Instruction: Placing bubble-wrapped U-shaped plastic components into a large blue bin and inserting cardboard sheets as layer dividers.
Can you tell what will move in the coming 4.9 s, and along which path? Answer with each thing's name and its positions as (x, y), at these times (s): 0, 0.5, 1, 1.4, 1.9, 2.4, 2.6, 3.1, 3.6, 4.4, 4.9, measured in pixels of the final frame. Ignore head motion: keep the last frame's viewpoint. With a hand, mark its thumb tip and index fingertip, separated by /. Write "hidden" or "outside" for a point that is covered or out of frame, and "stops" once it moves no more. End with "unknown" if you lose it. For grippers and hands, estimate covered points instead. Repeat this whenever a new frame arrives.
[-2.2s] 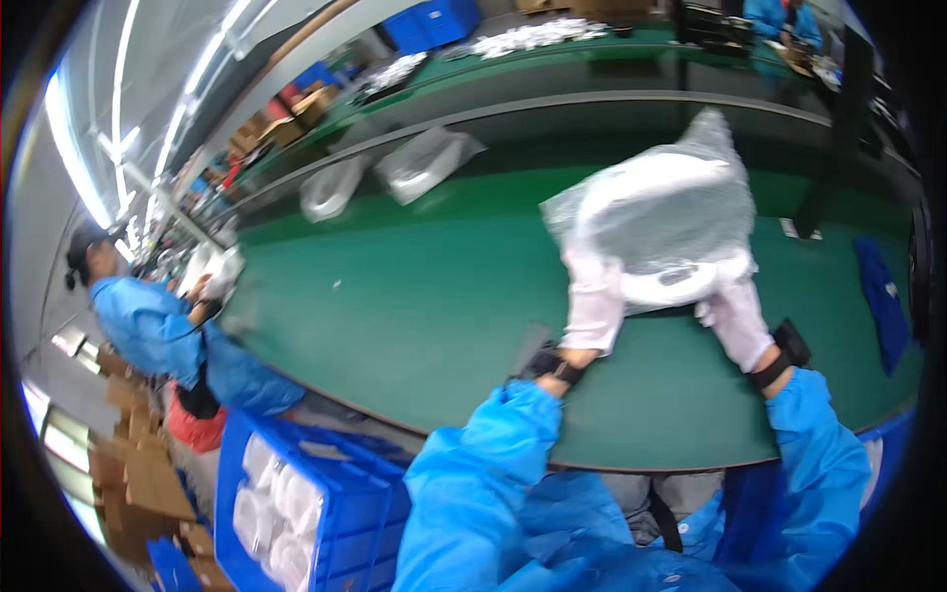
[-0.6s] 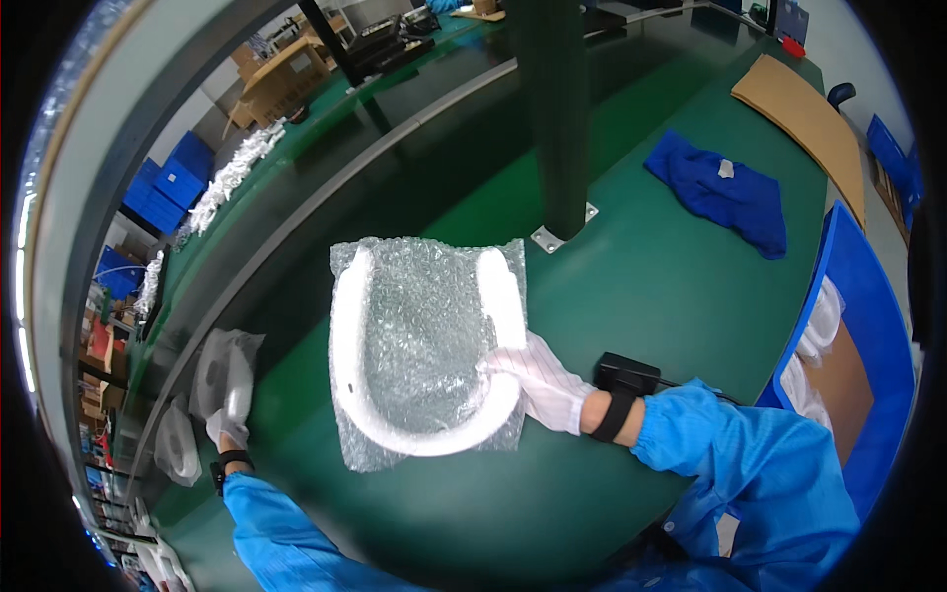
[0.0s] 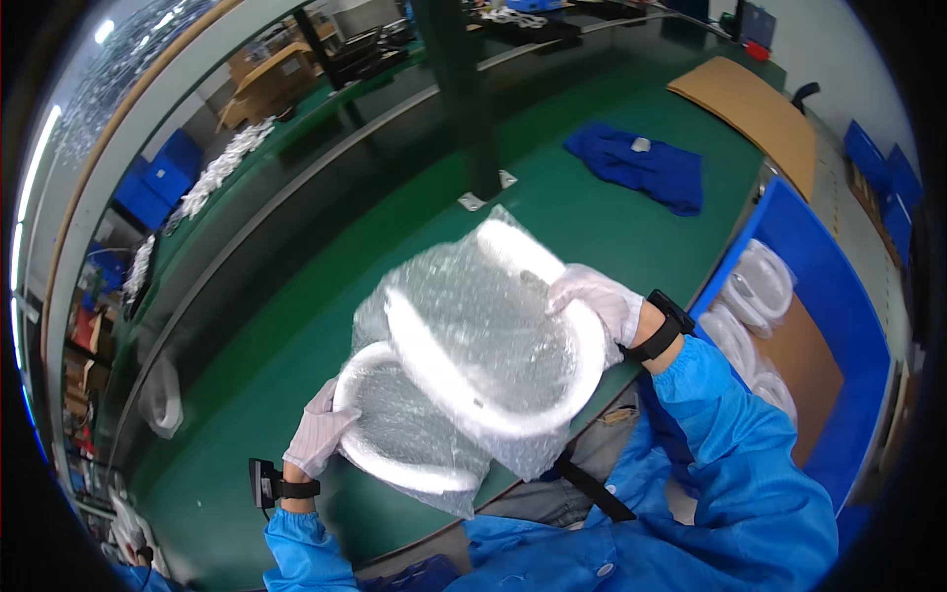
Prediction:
bubble-wrapped white U-shaped component: (481, 337) (505, 366) (525, 362) (517, 363) (486, 383) (477, 375) (483, 372) (483, 370) (459, 374) (526, 364) (493, 343)
bubble-wrapped white U-shaped component: (407, 429) (426, 396) (437, 392) (462, 394) (447, 398) (431, 388) (432, 386) (433, 380) (426, 378) (461, 371) (442, 363)
left hand: (354, 414)/(348, 385) (390, 353)/(396, 332) (385, 337)/(389, 319) (484, 410)/(462, 350) (392, 351)/(378, 361) (351, 336)/(352, 355) (345, 338)/(347, 357) (380, 336)/(371, 350) (374, 341)/(370, 345) (434, 364)/(415, 322) (401, 359)/(380, 357)
right hand: (546, 304)/(535, 302) (510, 332)/(519, 329) (511, 311)/(537, 312) (507, 333)/(523, 297) (433, 302)/(427, 296) (436, 275)/(446, 262) (436, 270)/(443, 253) (430, 277)/(442, 267) (426, 433)/(418, 360) (504, 348)/(543, 313) (491, 351)/(539, 337)

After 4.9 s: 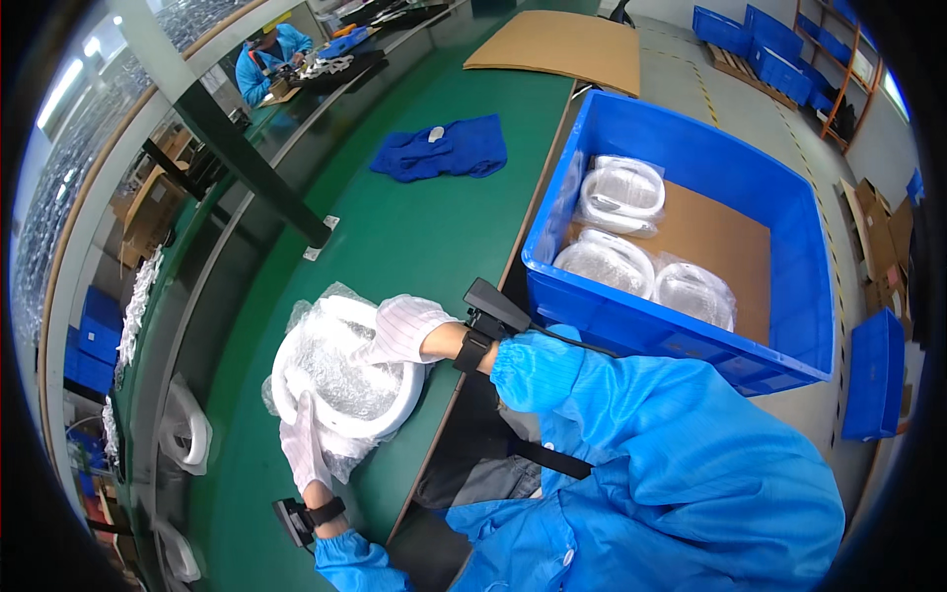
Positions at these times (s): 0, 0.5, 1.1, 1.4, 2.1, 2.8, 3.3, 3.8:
bubble-wrapped white U-shaped component: (352, 360) (342, 360) (404, 269) (647, 197) (697, 242) (696, 229) (697, 222) (704, 225)
bubble-wrapped white U-shaped component: (329, 392) (312, 373) (366, 279) (627, 206) (685, 250) (689, 243) (688, 232) (698, 239)
left hand: (308, 404)/(300, 412) (308, 413)/(292, 389) (328, 329)/(334, 309) (601, 228)/(595, 216) (695, 259)/(691, 265) (687, 260)/(693, 227) (668, 250)/(673, 222) (414, 301)/(402, 265)
right hand: (358, 366)/(401, 339) (348, 356)/(368, 346) (423, 282)/(441, 241) (685, 197)/(669, 179) (719, 231)/(713, 232) (714, 217)/(724, 210) (696, 218)/(710, 200) (623, 231)/(628, 218)

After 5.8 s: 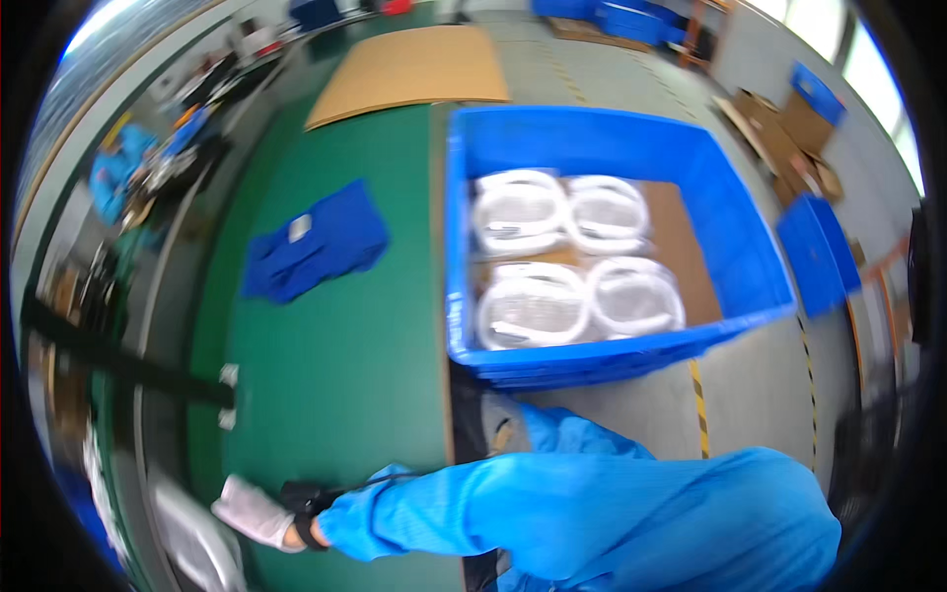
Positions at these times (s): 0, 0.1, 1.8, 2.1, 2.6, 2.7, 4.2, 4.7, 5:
bubble-wrapped white U-shaped component: (195, 539) (195, 539) (237, 534) (300, 518) (708, 192) (702, 195) (671, 211) (687, 208) (687, 208)
bubble-wrapped white U-shaped component: hidden hidden (207, 572) hidden hidden hidden hidden (274, 474) (534, 256)
left hand: (208, 551)/(196, 540) (221, 568)/(209, 558) outside (224, 579)/(221, 575) (345, 516)/(336, 505) (345, 513)/(336, 502) unknown
right hand: (229, 504)/(223, 498) (214, 507)/(220, 509) (323, 502)/(333, 491) (363, 496)/(382, 495) (727, 213)/(726, 221) (720, 216)/(720, 225) (677, 247)/(679, 217) (650, 238)/(643, 218) (617, 246)/(579, 266)

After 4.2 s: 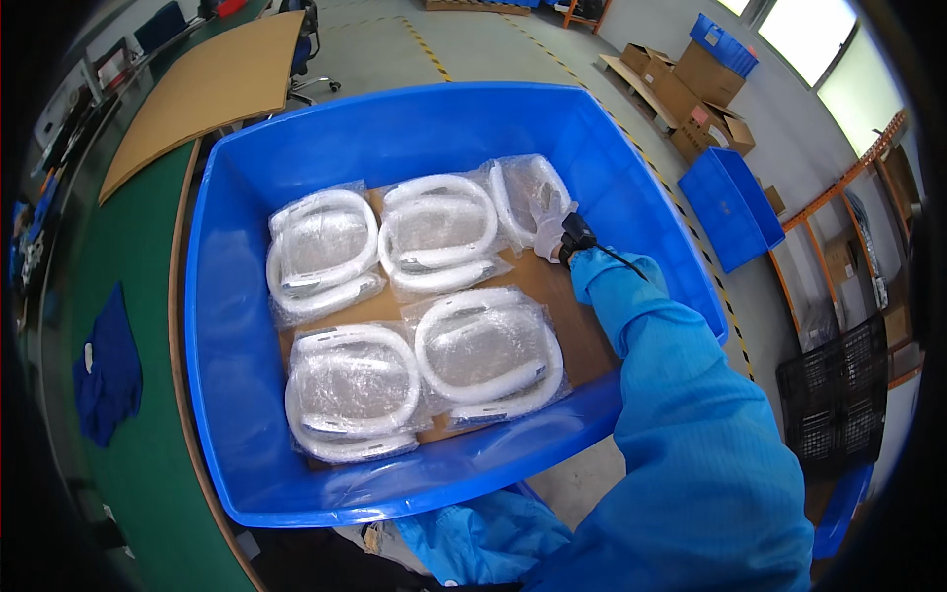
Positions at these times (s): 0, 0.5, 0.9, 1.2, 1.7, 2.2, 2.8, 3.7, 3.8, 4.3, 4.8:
bubble-wrapped white U-shaped component: hidden outside (236, 445) (358, 372) (458, 367) (538, 333) (614, 290) (579, 316) (568, 319) (572, 327) (572, 327)
right hand: (544, 239)/(542, 202) (477, 271)/(466, 239) (303, 434)/(297, 424) (427, 408)/(416, 399) (486, 346)/(468, 343) (551, 328)/(533, 303) (626, 294)/(622, 295) (593, 318)/(605, 302) (574, 314)/(588, 290) (543, 293)/(555, 263) (340, 315)/(363, 296)

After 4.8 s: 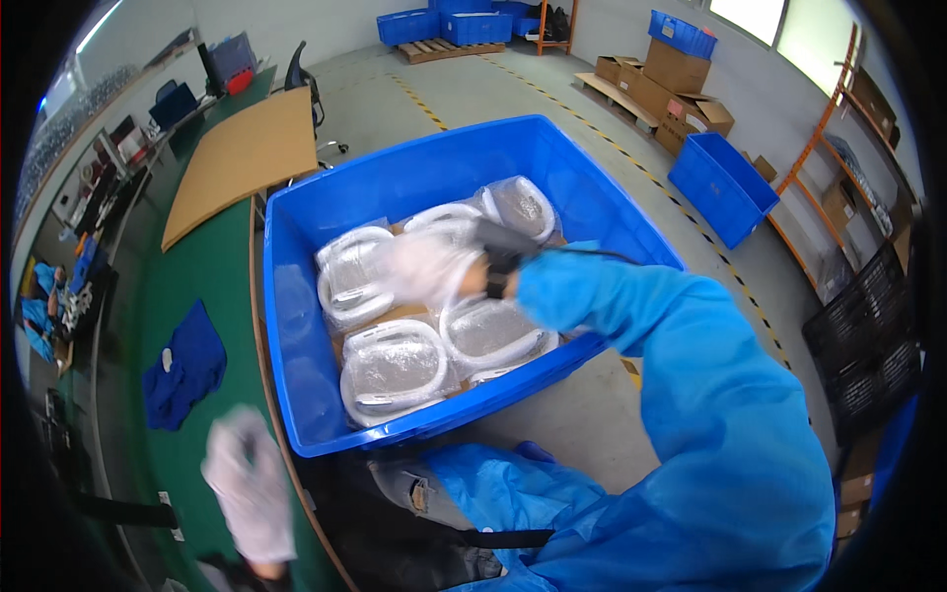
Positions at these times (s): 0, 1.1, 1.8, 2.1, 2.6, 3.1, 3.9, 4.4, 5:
brown cardboard sheet: (244, 155) (244, 155) (244, 155) (244, 155) (244, 155) (244, 155) (244, 155) (238, 166) (225, 176)
left hand: (250, 433)/(251, 425) outside outside outside outside outside (283, 586)/(266, 580) (285, 586)/(269, 583) outside
right hand: (377, 289)/(391, 280) outside (185, 584)/outside outside outside outside (314, 173)/(315, 175) (326, 161)/(324, 156) (261, 192)/(275, 188)

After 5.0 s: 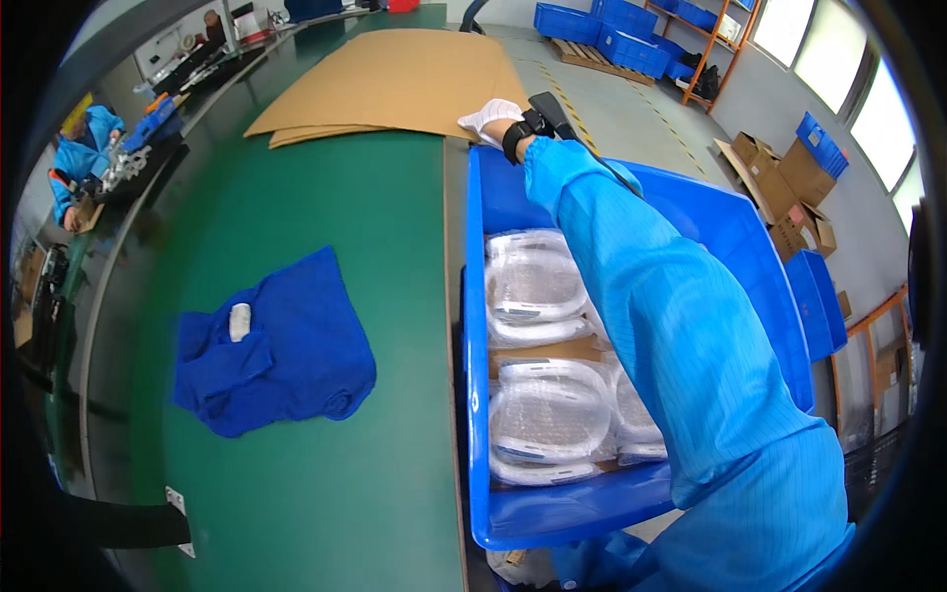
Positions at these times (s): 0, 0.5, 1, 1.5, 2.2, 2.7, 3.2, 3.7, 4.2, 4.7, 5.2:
brown cardboard sheet: (392, 84) (409, 67) (504, 318) (682, 423) (705, 412) (681, 362) (666, 338) (648, 355) (625, 346) (633, 335) (629, 342)
left hand: outside outside (563, 582)/(508, 543) outside (622, 543)/(569, 471) (557, 403)/(527, 341) (533, 360)/(509, 292) (517, 370)/(506, 334) (496, 415)/(508, 361) (537, 485)/(565, 404) (551, 438)/(531, 359)
right hand: (448, 125)/(462, 129) (494, 95)/(495, 100) outside (768, 447)/(788, 418) (770, 471)/(773, 453) (756, 427)/(747, 407) (720, 439)/(729, 382) (724, 451)/(715, 380) (670, 452)/(649, 381) (665, 461)/(650, 395) (708, 409)/(710, 350)

